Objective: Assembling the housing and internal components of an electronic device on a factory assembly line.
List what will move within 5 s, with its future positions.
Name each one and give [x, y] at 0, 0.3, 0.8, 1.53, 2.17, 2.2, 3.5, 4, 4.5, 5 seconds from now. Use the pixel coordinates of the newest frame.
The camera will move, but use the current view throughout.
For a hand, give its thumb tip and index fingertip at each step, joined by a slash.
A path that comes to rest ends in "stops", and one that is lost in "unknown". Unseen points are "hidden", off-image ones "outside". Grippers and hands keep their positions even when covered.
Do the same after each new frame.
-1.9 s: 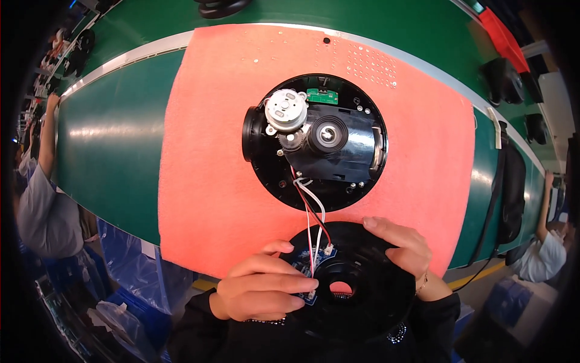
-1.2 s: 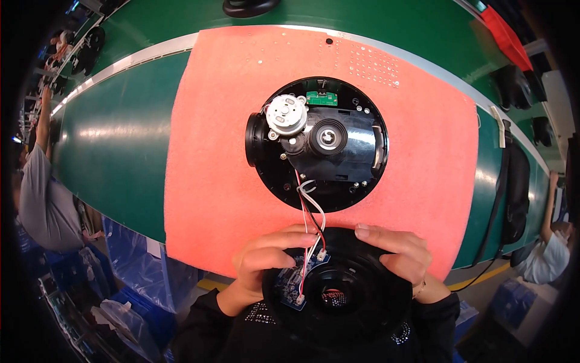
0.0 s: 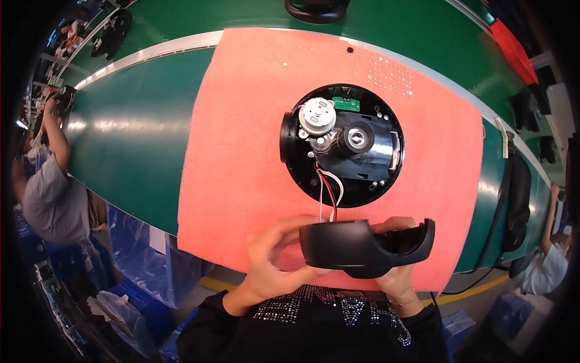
black round projector with wired cover: [344, 146] [348, 143] [346, 142] [344, 144] [340, 141] [343, 142] [344, 148] [350, 146] [359, 208] [356, 231]
left hand: [328, 270]/[315, 222] [330, 257]/[315, 217] [340, 266]/[334, 232] [325, 263]/[314, 228] [265, 259]/[279, 212] [249, 256]/[273, 211] [345, 286]/[337, 258] [286, 197]/[248, 146] [305, 210]/[318, 129] [303, 280]/[322, 245]
right hand: [360, 254]/[380, 228] [351, 261]/[382, 233] [351, 280]/[390, 224] [369, 284]/[417, 204] [464, 137]/[446, 88] [467, 84]/[452, 60] [494, 187]/[526, 169] [427, 260]/[444, 217] [434, 245]/[440, 172] [434, 253]/[425, 192]

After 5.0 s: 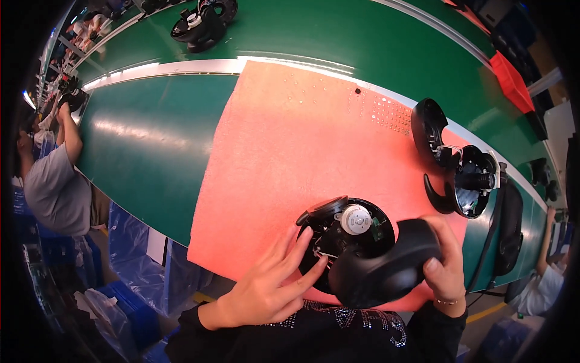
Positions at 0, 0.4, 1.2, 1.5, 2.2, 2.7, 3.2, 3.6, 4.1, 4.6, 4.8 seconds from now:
black round projector with wired cover: [353, 250] [348, 252] [347, 250] [350, 253] [344, 247] [357, 225] hidden outside outside [235, 17] [252, 20]
left hand: [304, 292]/[324, 261] [290, 281]/[308, 260] [317, 279]/[274, 256] [317, 277]/[274, 259] [315, 272]/[270, 253] [328, 281]/[327, 199] [288, 164]/[282, 71] [204, 19]/[266, 1] outside [200, 16]/[215, 24] [226, 17]/[228, 27]
right hand: [420, 268]/[414, 219] [377, 289]/[384, 243] [372, 234]/[395, 231] [378, 222]/[396, 225] [352, 304]/[322, 272] [349, 268]/[369, 191] [340, 160]/[377, 64] [296, 89]/[366, 11] [379, 41]/[404, 31] [411, 44]/[420, 22] [405, 46]/[415, 22]

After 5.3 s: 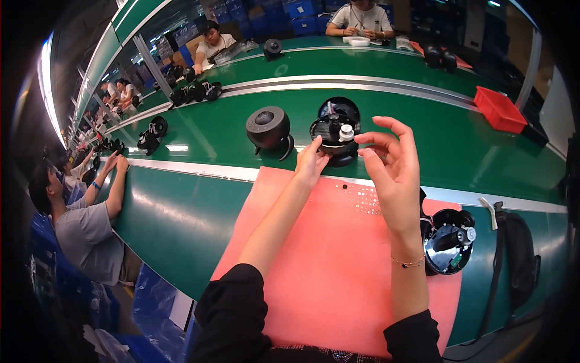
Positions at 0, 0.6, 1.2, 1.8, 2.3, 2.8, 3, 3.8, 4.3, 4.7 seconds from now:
black round projector with wired cover: [335, 133] [258, 183] [293, 265] [303, 317] [311, 321] [307, 322] [305, 321] [300, 312] [268, 265] [347, 172]
left hand: [318, 135]/[324, 139] [231, 134]/[248, 143] [326, 228]/[331, 232] [275, 298]/[274, 299] [293, 353]/[266, 335] [290, 344]/[254, 336] [291, 341]/[257, 330] [293, 348]/[286, 293] [277, 289]/[265, 224] [278, 152]/[316, 145]
right hand: [367, 152]/[378, 122] [371, 237]/[343, 207] [386, 361]/[388, 358] [339, 334]/[338, 297] [326, 337]/[332, 306] [325, 302]/[345, 296] [311, 321]/[318, 296] [312, 337]/[306, 283] [296, 279]/[328, 196] [328, 226]/[383, 151]

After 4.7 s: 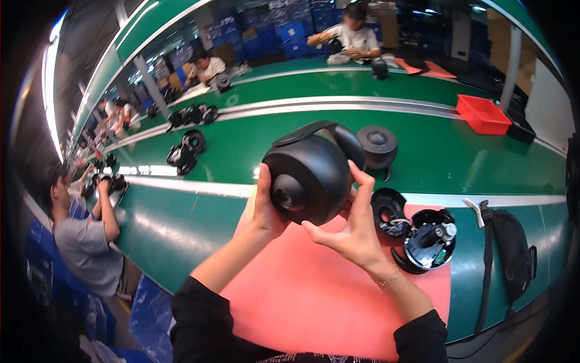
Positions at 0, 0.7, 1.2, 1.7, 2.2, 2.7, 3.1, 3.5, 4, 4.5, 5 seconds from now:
black round projector with wired cover: [426, 239] [426, 239] [424, 241] [405, 265] [373, 317] [376, 320] [375, 320] [373, 319] stops
black round projector with wired cover: [310, 174] [312, 148] [439, 157] stops
left hand: [261, 165]/[296, 159] [299, 139]/[305, 146] [336, 176]/[332, 182] [387, 269]/[400, 231] [344, 299]/[356, 273] [347, 337]/[340, 296] [337, 333]/[320, 308] [348, 333]/[311, 307] [350, 326]/[315, 301] stops
right hand: [306, 226]/[350, 159] [362, 216]/[372, 180] [372, 271]/[354, 241] [386, 353]/[395, 324] [408, 346]/[423, 308] [396, 339]/[410, 314] [405, 313]/[416, 315] [405, 310]/[416, 314] [402, 307]/[415, 294] [363, 359]/[354, 328] [362, 354]/[377, 291]

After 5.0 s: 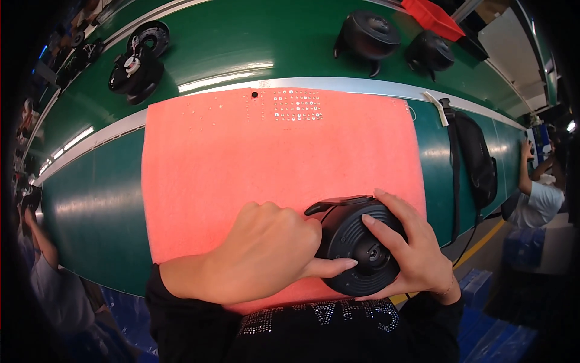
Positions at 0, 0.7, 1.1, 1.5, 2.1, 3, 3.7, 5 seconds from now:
black round projector with wired cover: [361, 245] [353, 219] [307, 139] [234, 29] [288, 25] [441, 56] stops
black round projector with wired cover: [138, 66] [138, 66] [138, 66] [138, 66] [138, 66] [232, 46] [294, 213] [308, 253]
left hand: [339, 266]/[283, 248] [345, 262]/[352, 187] [301, 189]/[283, 104] [145, 41]/[193, 10] [223, 29]/[226, 44] [189, 36]/[195, 33] [335, 172]/[341, 177] [292, 279]/[254, 278]
right hand: [361, 295]/[364, 220] [376, 253]/[386, 190] [313, 160]/[341, 104] [220, 85]/outside [323, 23]/[317, 24] [325, 104]/[311, 82] [399, 277]/[413, 258] [324, 209]/[352, 201]

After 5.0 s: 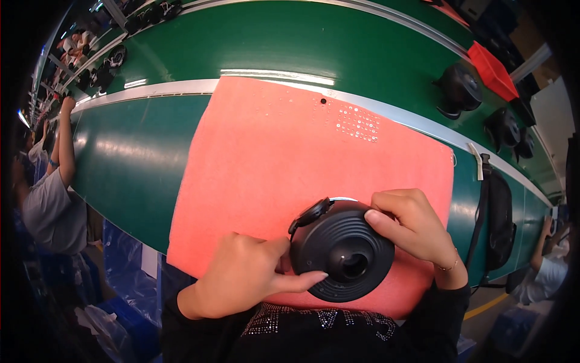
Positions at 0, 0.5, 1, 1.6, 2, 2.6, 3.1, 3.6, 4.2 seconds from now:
black round projector with wired cover: [342, 250] [338, 248] [337, 243] [342, 247] [328, 229] [277, 56] [335, 31] [379, 55] [400, 61]
left hand: [309, 276]/[274, 263] [312, 272]/[272, 260] [308, 271]/[268, 257] [310, 266]/[290, 247] [316, 279]/[313, 193] [198, 39]/[250, 30] [267, 14]/[305, 17] [356, 54]/[338, 45] [339, 170]/[343, 143]
right hand: [363, 218]/[386, 221] [358, 237]/[368, 221] [349, 298]/[321, 276] [354, 231]/[358, 190] [319, 271]/[353, 193] [281, 108]/[331, 30] [329, 69]/[375, 23] [392, 60]/[399, 71] [325, 107]/[320, 104]

